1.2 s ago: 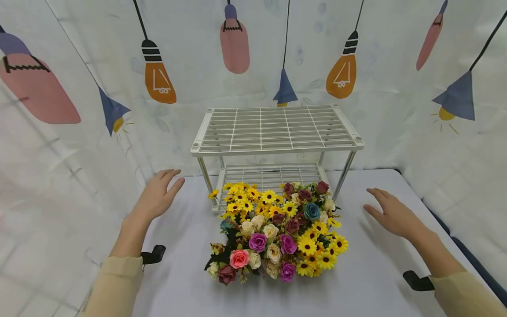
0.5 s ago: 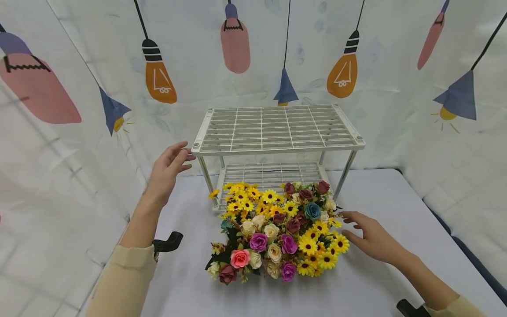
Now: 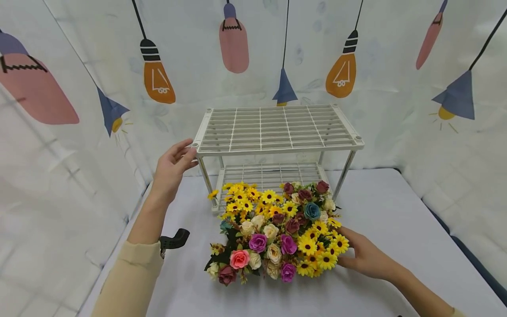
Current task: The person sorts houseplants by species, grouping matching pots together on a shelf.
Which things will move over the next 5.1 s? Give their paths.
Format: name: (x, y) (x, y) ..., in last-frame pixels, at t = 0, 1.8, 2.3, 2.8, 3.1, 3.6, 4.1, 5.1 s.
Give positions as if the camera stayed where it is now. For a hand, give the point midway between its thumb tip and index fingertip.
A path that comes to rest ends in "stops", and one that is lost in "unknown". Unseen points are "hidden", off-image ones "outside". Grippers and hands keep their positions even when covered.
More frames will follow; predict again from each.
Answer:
white pot of large yellow daisies: (320, 248) (321, 250) (341, 236) (368, 218) (369, 189) (351, 140) (317, 105) (249, 90)
right hand: (323, 246) (310, 254) unknown

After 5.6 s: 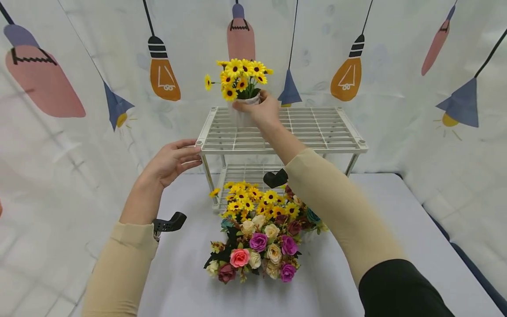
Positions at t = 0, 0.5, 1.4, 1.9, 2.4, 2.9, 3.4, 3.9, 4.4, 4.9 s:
white pot of large yellow daisies: (243, 91) (231, 92) stops
white pot of blue, maroon and cream roses: (310, 219) (310, 219) (310, 219) (310, 219) (310, 219) (310, 219) (310, 219) (311, 208) (311, 209) (319, 208)
right hand: (235, 94) (226, 96) (262, 126) (294, 169) (329, 208) (328, 241) (316, 227) (306, 219) (305, 219) (309, 217)

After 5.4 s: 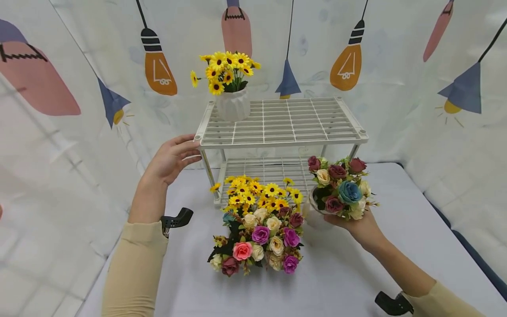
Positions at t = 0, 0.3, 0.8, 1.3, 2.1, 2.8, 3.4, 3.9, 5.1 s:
white pot of blue, maroon and cream roses: (334, 192) (337, 182) (334, 140) (310, 83) (283, 70) (279, 76) stops
right hand: (324, 202) (326, 194) (317, 153) (298, 96) (274, 81) (270, 84) (281, 95) (294, 123) (295, 225)

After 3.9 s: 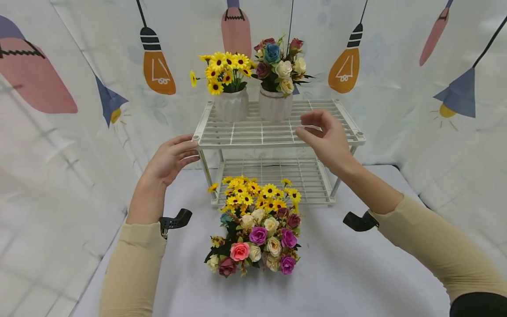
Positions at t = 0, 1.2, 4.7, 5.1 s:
white pot of purple and cream roses: (276, 242) (276, 242) (356, 123) (352, 90)
right hand: (293, 124) (293, 225) (340, 121) (335, 98)

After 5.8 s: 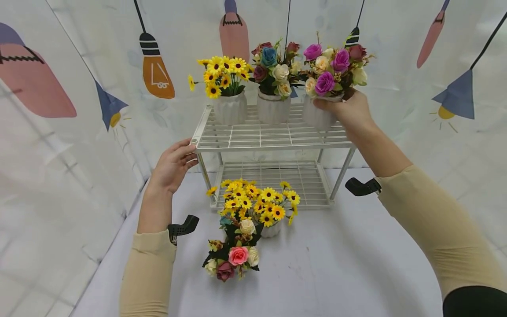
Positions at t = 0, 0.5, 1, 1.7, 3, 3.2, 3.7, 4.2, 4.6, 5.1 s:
right hand: (317, 88) (315, 84) (315, 86) (322, 101) (280, 230) (277, 225) (268, 217) (262, 215) (259, 216) (263, 218)

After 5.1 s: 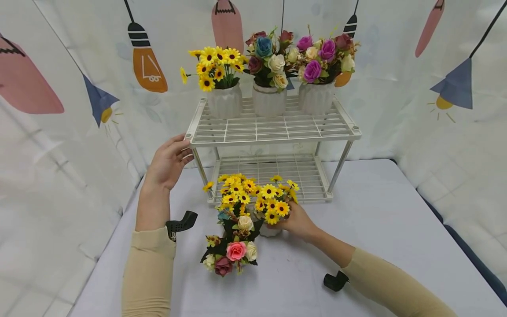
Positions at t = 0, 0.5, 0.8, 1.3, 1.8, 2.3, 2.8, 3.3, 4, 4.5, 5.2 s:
white pot of small yellow daisies: (274, 208) (289, 201) (301, 188) (308, 175) stops
right hand: (261, 213) (279, 206) (289, 192) (297, 177) (302, 171) (302, 178) (295, 201) (260, 230) (236, 244) stops

